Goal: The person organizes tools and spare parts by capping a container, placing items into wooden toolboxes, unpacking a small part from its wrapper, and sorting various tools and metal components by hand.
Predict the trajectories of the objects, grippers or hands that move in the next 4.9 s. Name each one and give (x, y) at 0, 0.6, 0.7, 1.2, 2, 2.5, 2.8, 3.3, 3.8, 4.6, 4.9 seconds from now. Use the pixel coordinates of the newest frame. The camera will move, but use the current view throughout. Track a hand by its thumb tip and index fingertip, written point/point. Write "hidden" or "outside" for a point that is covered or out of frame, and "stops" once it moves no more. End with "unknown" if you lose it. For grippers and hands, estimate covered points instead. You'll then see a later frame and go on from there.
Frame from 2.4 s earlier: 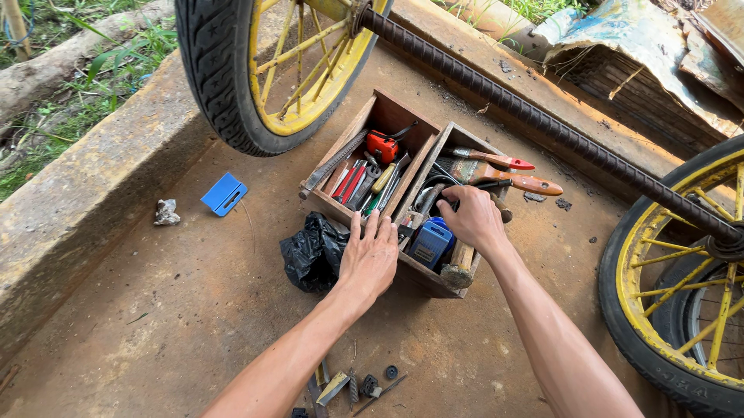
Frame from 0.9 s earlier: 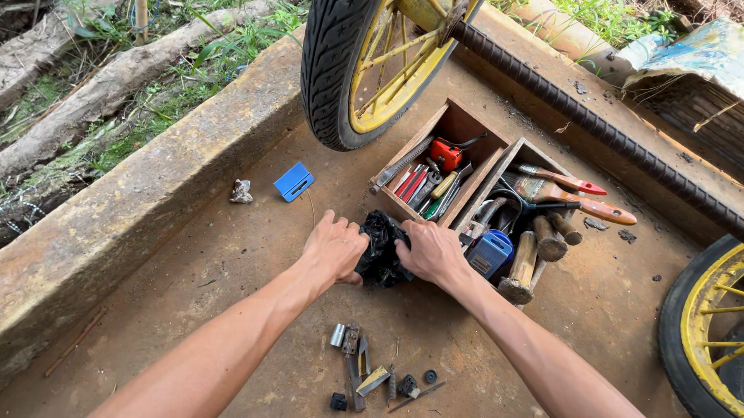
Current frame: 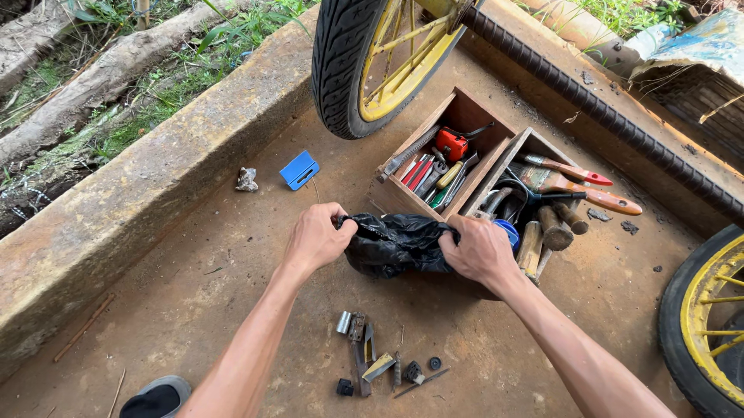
black plastic bag with white paper inside: (395, 244) (393, 239) (392, 239) (397, 247) (404, 243) (397, 239) (396, 229) (410, 229) (404, 220) (406, 264) (400, 271)
left hand: (349, 223)/(344, 226) (351, 211)/(347, 226) (358, 215)/(354, 227) (376, 222)/(368, 228) (413, 275)/(400, 231) (392, 238)/(384, 241) (391, 236)/(382, 233) (406, 243)/(405, 243) (403, 228)/(403, 240) (397, 284)/(405, 209) (380, 254)/(372, 244)
right hand: (450, 234)/(449, 227) (438, 233)/(452, 206) (413, 254)/(436, 188) (422, 238)/(416, 224) (420, 225)/(419, 207) (413, 232)/(407, 206) (393, 262)/(403, 211) (382, 256)/(386, 229) (391, 250)/(397, 251) (399, 261)/(409, 237) (404, 266)/(408, 262)

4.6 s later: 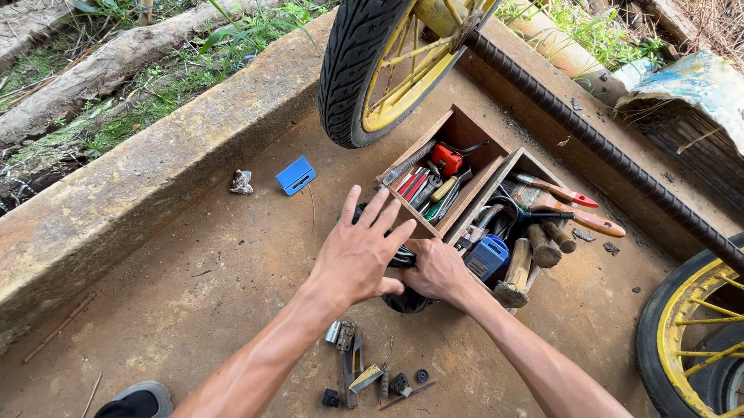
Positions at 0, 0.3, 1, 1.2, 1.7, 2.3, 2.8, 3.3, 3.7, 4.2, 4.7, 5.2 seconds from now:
black plastic bag with white paper inside: (403, 273) (398, 280) (407, 244) (417, 242) (403, 234) (413, 218) (415, 218) (401, 217) (441, 208) (532, 195) (554, 204) (536, 193)
left hand: (397, 292)/(407, 218) (380, 262)/(372, 252) (392, 251)/(382, 245) (400, 257)/(390, 253) (387, 224)/(382, 220) (373, 226)/(373, 186) (398, 227)/(396, 228) (386, 216)/(377, 196) (424, 207)/(415, 191) (497, 192)/(478, 168) (473, 239)/(477, 218) (472, 238)/(472, 216)
right hand: (397, 270)/(407, 246) (402, 274)/(406, 271) (383, 280)/(420, 208) (385, 272)/(442, 201) (409, 246)/(422, 208) (430, 218)/(433, 199) (423, 222)/(442, 205) (430, 206)/(435, 208) (464, 202)/(445, 198) (540, 197)/(537, 185) (553, 202)/(556, 197) (529, 194)/(544, 193)

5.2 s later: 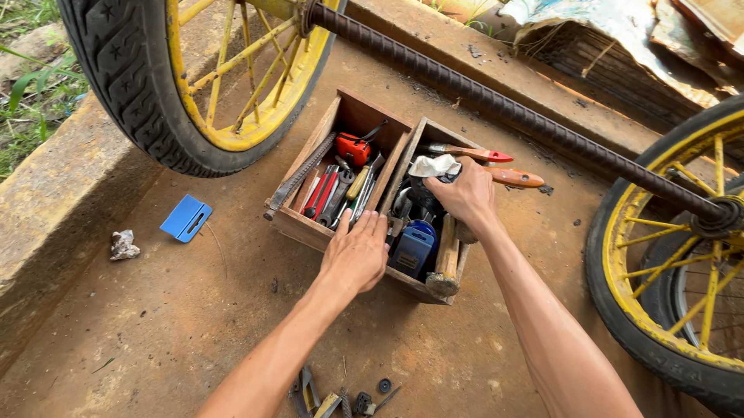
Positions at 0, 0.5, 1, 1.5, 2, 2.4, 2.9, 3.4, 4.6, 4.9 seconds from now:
black plastic bag with white paper inside: (428, 181) (422, 191) (422, 198) stops
left hand: (382, 243)/(379, 215) (381, 240)/(377, 214) (379, 240)/(380, 213) (383, 259)/(377, 220) (356, 266)/(360, 234) (258, 265)/(259, 255) (172, 283)/(157, 273) (215, 294)/(220, 266) (276, 346)/(278, 326) (274, 350)/(276, 331)
right hand: (429, 177)/(447, 169) (446, 190)/(456, 180) (463, 211)/(441, 188) (454, 218)/(447, 190) (423, 222)/(418, 201) (344, 229)/(336, 210) (296, 266)/(287, 241) (307, 300)/(298, 269) (290, 378)/(300, 362) (287, 376)/(295, 372)

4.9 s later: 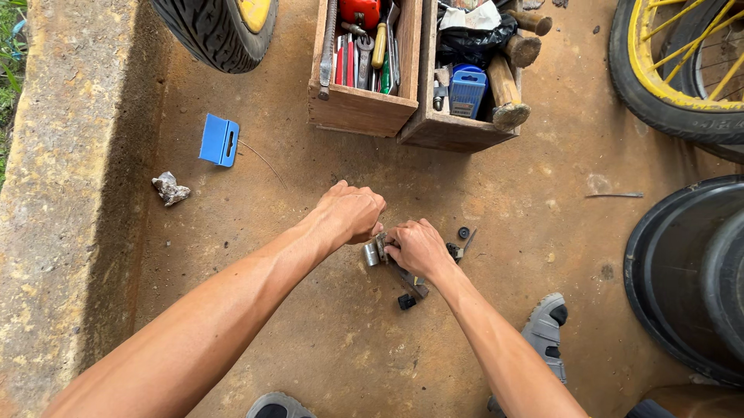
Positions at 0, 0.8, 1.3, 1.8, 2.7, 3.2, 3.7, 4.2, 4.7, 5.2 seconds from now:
rusty metal hinge: (384, 247) (414, 166) (421, 158) (416, 164) (422, 170) (417, 166) (455, 154) (501, 96) (478, 105) (461, 99)
left hand: (380, 228)/(371, 213) (389, 173)/(386, 146) (412, 187)/(419, 133) (412, 183)/(412, 139) (412, 174)/(420, 163) (403, 167)/(412, 157) (444, 157)/(454, 144) (456, 112)/(458, 86) (446, 125)/(450, 104) (415, 142)/(428, 105)
right hand: (389, 250)/(393, 246) (428, 171)/(427, 160) (441, 163)/(441, 144) (432, 178)/(438, 160) (431, 177)/(437, 159) (432, 176)/(429, 151) (478, 156)/(478, 142) (520, 75)/(518, 69) (499, 85)/(502, 85) (474, 83)/(475, 85)

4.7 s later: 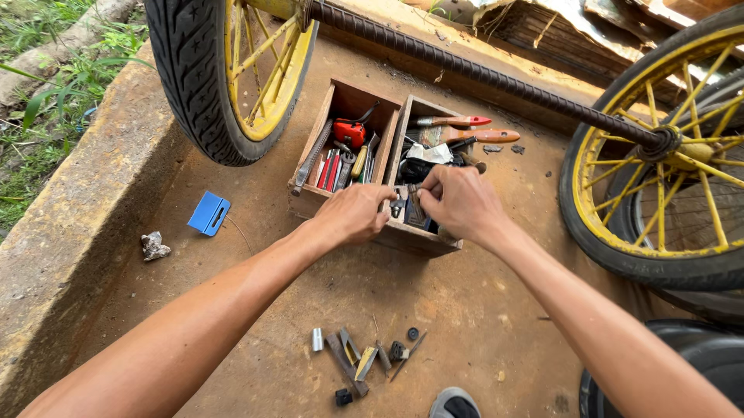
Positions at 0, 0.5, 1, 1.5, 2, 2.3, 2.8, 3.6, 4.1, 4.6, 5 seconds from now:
rusty metal hinge: (414, 206) (412, 200) (398, 197) (393, 209) (393, 209) (392, 207) hidden hidden hidden hidden hidden
left hand: (385, 217)/(393, 202) (367, 229)/(383, 202) (367, 230)/(385, 205) (372, 233)/(386, 207) (372, 236)/(387, 209) (367, 232)/(385, 208) (332, 228)/(352, 191) (286, 226)/(289, 208) (282, 250)/(272, 236) (309, 311)/(311, 292) (306, 315)/(300, 299)
right hand: (424, 192)/(429, 193) (417, 189)/(420, 192) (403, 193)/(407, 194) (397, 202)/(400, 204) (405, 206)/(400, 201) (401, 209)/(395, 201) (384, 223)/(376, 195) (352, 260)/(338, 225) (357, 287)/(344, 248) (354, 315)/(352, 288) (322, 344)/(327, 318)

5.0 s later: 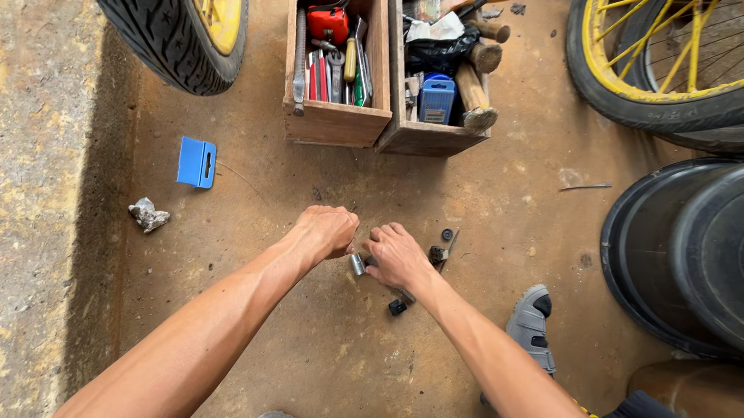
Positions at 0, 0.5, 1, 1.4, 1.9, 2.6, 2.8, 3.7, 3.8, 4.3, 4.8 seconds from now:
silver metal socket: (357, 264) (357, 264) (368, 248) (381, 216) (400, 163) (386, 129) (387, 124) (389, 108) (381, 109) (380, 90) (410, 43)
left hand: (348, 245)/(337, 231) (348, 247)/(334, 230) (350, 242)/(340, 229) (385, 203)/(366, 208) (403, 176)/(397, 175) (397, 145)/(380, 144) (394, 141)/(376, 135) (415, 122)/(396, 105) (409, 122)/(389, 103) (405, 101)/(380, 90) (416, 53)/(408, 39)
right hand: (370, 269)/(367, 243) (365, 270)/(357, 248) (375, 262)/(373, 237) (392, 229)/(391, 202) (411, 183)/(412, 150) (418, 133)/(402, 110) (417, 135)/(401, 106) (417, 113)/(415, 89) (407, 109)/(411, 92) (418, 61)/(413, 65) (439, 51)/(443, 31)

